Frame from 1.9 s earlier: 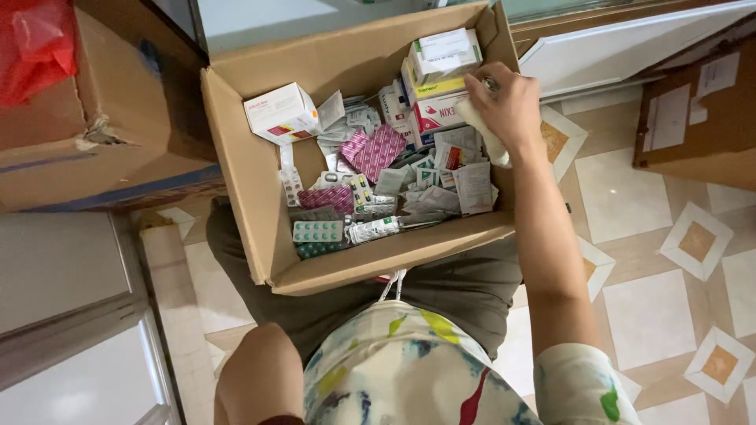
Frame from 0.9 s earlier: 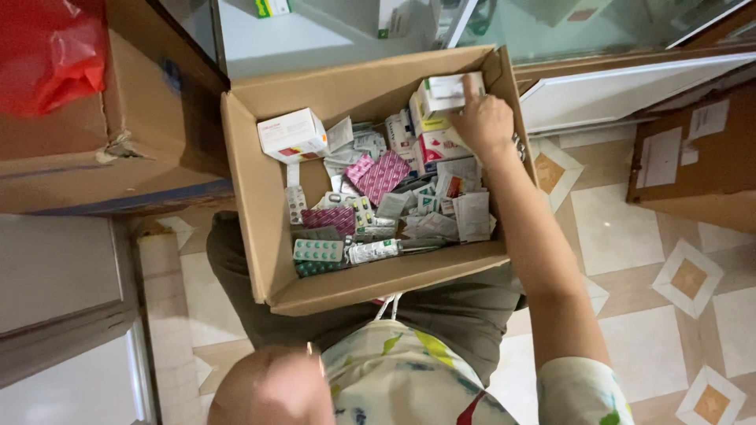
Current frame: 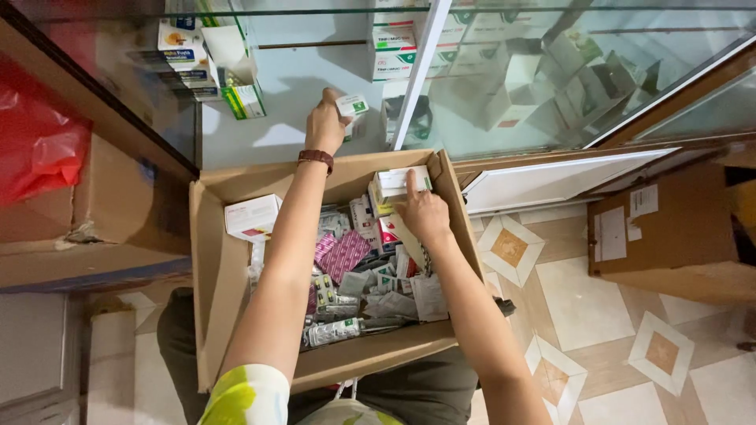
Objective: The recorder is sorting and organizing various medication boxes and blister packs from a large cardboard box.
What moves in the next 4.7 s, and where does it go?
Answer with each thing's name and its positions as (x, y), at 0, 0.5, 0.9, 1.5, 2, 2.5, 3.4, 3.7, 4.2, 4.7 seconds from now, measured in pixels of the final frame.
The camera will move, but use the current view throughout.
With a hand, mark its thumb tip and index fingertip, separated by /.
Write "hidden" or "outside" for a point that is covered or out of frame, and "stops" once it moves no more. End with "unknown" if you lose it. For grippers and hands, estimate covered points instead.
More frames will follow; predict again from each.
white and green medicine box: (351, 110) (367, 167) (339, 199) (331, 214) (328, 203) (330, 210) (342, 210) (343, 206) (326, 197) (332, 204)
left hand: (346, 118)/(337, 95) (353, 168)/(343, 136) (354, 216)/(325, 186) (333, 223)/(332, 188) (336, 228)/(329, 187) (335, 230)/(324, 186) (338, 231)/(321, 187) (344, 232)/(327, 203) (329, 225)/(309, 181) (331, 229)/(317, 186)
right hand: (396, 206)/(414, 166) (373, 208)/(398, 154) (359, 222)/(372, 193) (328, 206)/(334, 183) (328, 208)/(335, 180) (354, 218)/(339, 185) (378, 204)/(366, 180) (372, 191)/(372, 174) (383, 197)/(375, 196) (396, 185)/(423, 171)

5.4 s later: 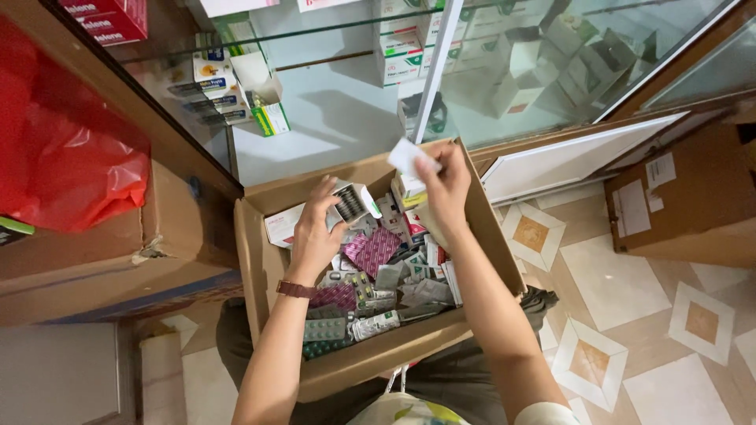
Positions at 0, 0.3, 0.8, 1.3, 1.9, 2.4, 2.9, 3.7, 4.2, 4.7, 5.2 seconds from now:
white and green medicine box: (352, 203) (345, 198) (349, 205) (355, 202) (356, 206) (352, 202) (348, 197) (335, 201) (348, 202) (348, 206) (356, 203)
folded white paper leaflet: (411, 158) (356, 202) (360, 208) (365, 204) (365, 198) (365, 193) (410, 193) (361, 223) (364, 206) (371, 199) (366, 191)
left hand: (350, 221)/(335, 198) (346, 217)/(333, 193) (351, 223)/(337, 192) (357, 223)/(339, 193) (363, 227)/(345, 193) (361, 223)/(335, 187) (357, 217)/(326, 197) (346, 222)/(337, 198) (356, 223)/(344, 199) (358, 222)/(357, 202) (361, 222)/(350, 200)
right hand: (413, 164)/(424, 163) (358, 209)/(367, 204) (357, 204)/(361, 197) (368, 197)/(372, 194) (355, 209)/(358, 201) (356, 206)/(354, 196) (414, 196)/(418, 181) (367, 225)/(372, 219) (372, 210)/(381, 211) (373, 204)/(377, 203) (370, 196)/(375, 193)

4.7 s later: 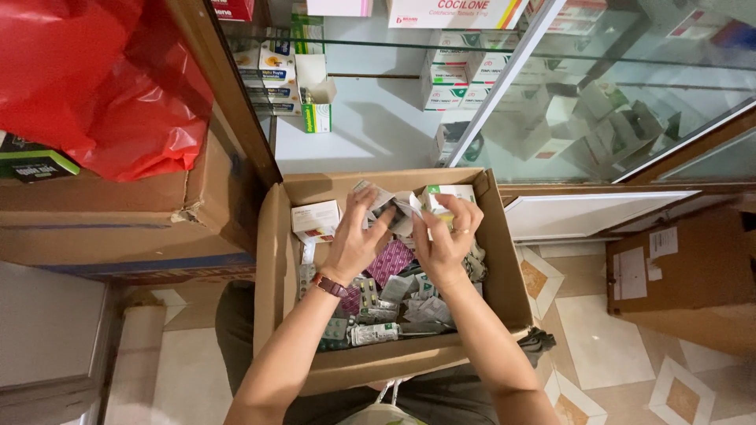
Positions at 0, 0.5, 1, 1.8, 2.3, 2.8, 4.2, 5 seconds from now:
white and green medicine box: (387, 210) (393, 209) (395, 207) (394, 211) (412, 223) (400, 226) (397, 215) (416, 142)
left hand: (388, 228)/(394, 208) (388, 229)/(385, 206) (388, 228)/(382, 200) (394, 232)/(388, 198) (406, 247)/(392, 197) (400, 233)/(399, 204) (394, 230)/(388, 195) (364, 195)/(359, 175)
right hand: (414, 212)/(421, 211) (411, 204)/(418, 202) (407, 207)/(415, 201) (408, 217)/(401, 203) (435, 207)/(423, 201) (415, 205)/(418, 182) (402, 233)/(410, 184) (427, 147)/(422, 131)

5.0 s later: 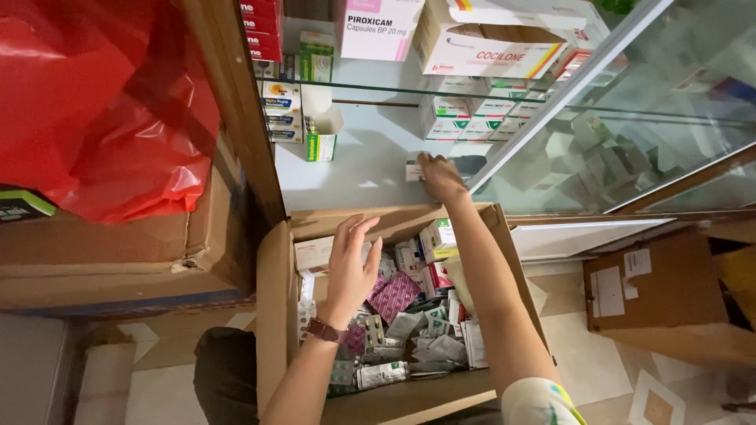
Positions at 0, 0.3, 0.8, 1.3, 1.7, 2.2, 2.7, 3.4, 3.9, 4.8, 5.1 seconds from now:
white and green medicine box: (417, 170) (421, 170) (412, 161) (437, 160) (438, 156) (426, 162) (426, 173) stops
cream patterned cloth: (456, 281) (456, 281) (456, 281) (456, 281) (456, 281) (456, 281) (456, 281) (462, 261) (542, 306) (517, 310) (466, 272)
white and green medicine box: (439, 234) (439, 234) (439, 234) (439, 234) (439, 234) (439, 234) (439, 234) (439, 234) (439, 234) (458, 239) (416, 259)
left hand: (379, 240)/(374, 218) (382, 244)/(377, 222) (371, 238)/(367, 221) (372, 242)/(368, 223) (371, 244)/(367, 226) (372, 248)/(370, 230) (368, 246)/(364, 228) (380, 252)/(379, 238) (395, 259)/(393, 246) (461, 256)/(440, 234) (424, 280)/(402, 257)
right hand: (429, 176)/(424, 160) (434, 182)/(428, 171) (397, 184)/(392, 179) (418, 183)/(426, 173) (422, 167)/(428, 150) (424, 179)/(419, 161) (453, 209)/(452, 195) (476, 281)/(471, 250) (561, 301)/(547, 279) (524, 295)/(519, 279) (471, 269)/(478, 250)

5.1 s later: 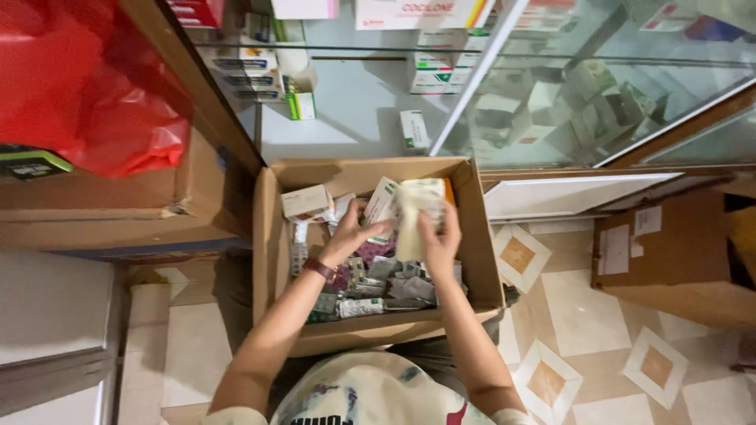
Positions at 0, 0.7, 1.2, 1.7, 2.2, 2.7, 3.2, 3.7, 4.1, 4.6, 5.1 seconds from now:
cream patterned cloth: (418, 216) (358, 238) (348, 202) (313, 211) (383, 200) (375, 210) (343, 205) (344, 241) (341, 207) (367, 219) (383, 200)
white and green medicine box: (380, 207) (334, 196) (339, 203) (339, 183) (341, 206) (347, 220) (349, 228) (327, 197) (346, 231) (317, 191) (329, 199)
left hand: (385, 225)/(372, 206) (328, 198)/(342, 186) (331, 199)/(354, 191) (321, 199)/(342, 192) (325, 211)/(344, 194) (334, 221)/(352, 203) (340, 208)/(347, 190) (313, 194)/(330, 188) (335, 209)/(352, 195) (291, 188)/(322, 179) (307, 195)/(323, 178)
right hand: (426, 214)/(433, 197) (371, 244)/(359, 233) (370, 204)/(366, 183) (324, 238)/(329, 200) (396, 201)/(408, 176) (383, 214)/(380, 194) (358, 221)/(356, 198) (356, 251)/(346, 232) (357, 225)/(353, 203) (377, 230)/(369, 206) (400, 214)/(390, 193)

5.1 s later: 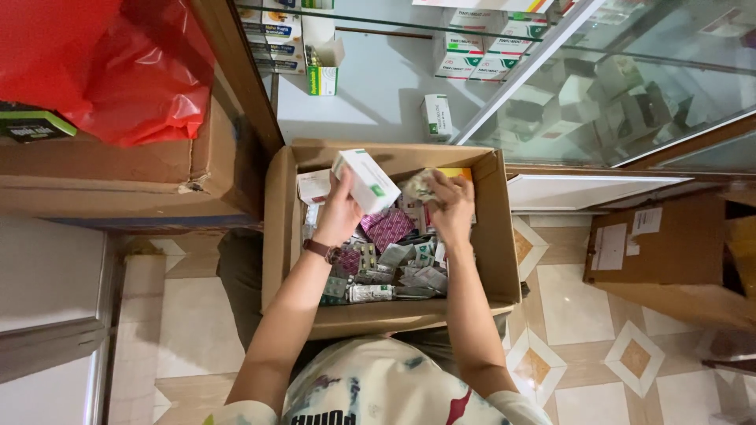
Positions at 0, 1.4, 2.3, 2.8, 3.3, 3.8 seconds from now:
cream patterned cloth: (423, 187) (460, 212) stops
white and green medicine box: (366, 181) (393, 187) (387, 193) (397, 194) (399, 196) (394, 190)
left hand: (344, 175)/(355, 158) (396, 209)/(377, 173) (386, 211)/(375, 170) (391, 212)/(381, 192) (390, 216)/(387, 186) (382, 211)/(374, 172)
right hand: (432, 201)/(425, 180) (398, 199)/(411, 184) (420, 199)/(420, 173) (426, 195)/(437, 173) (424, 202)/(412, 204) (399, 210)/(412, 181)

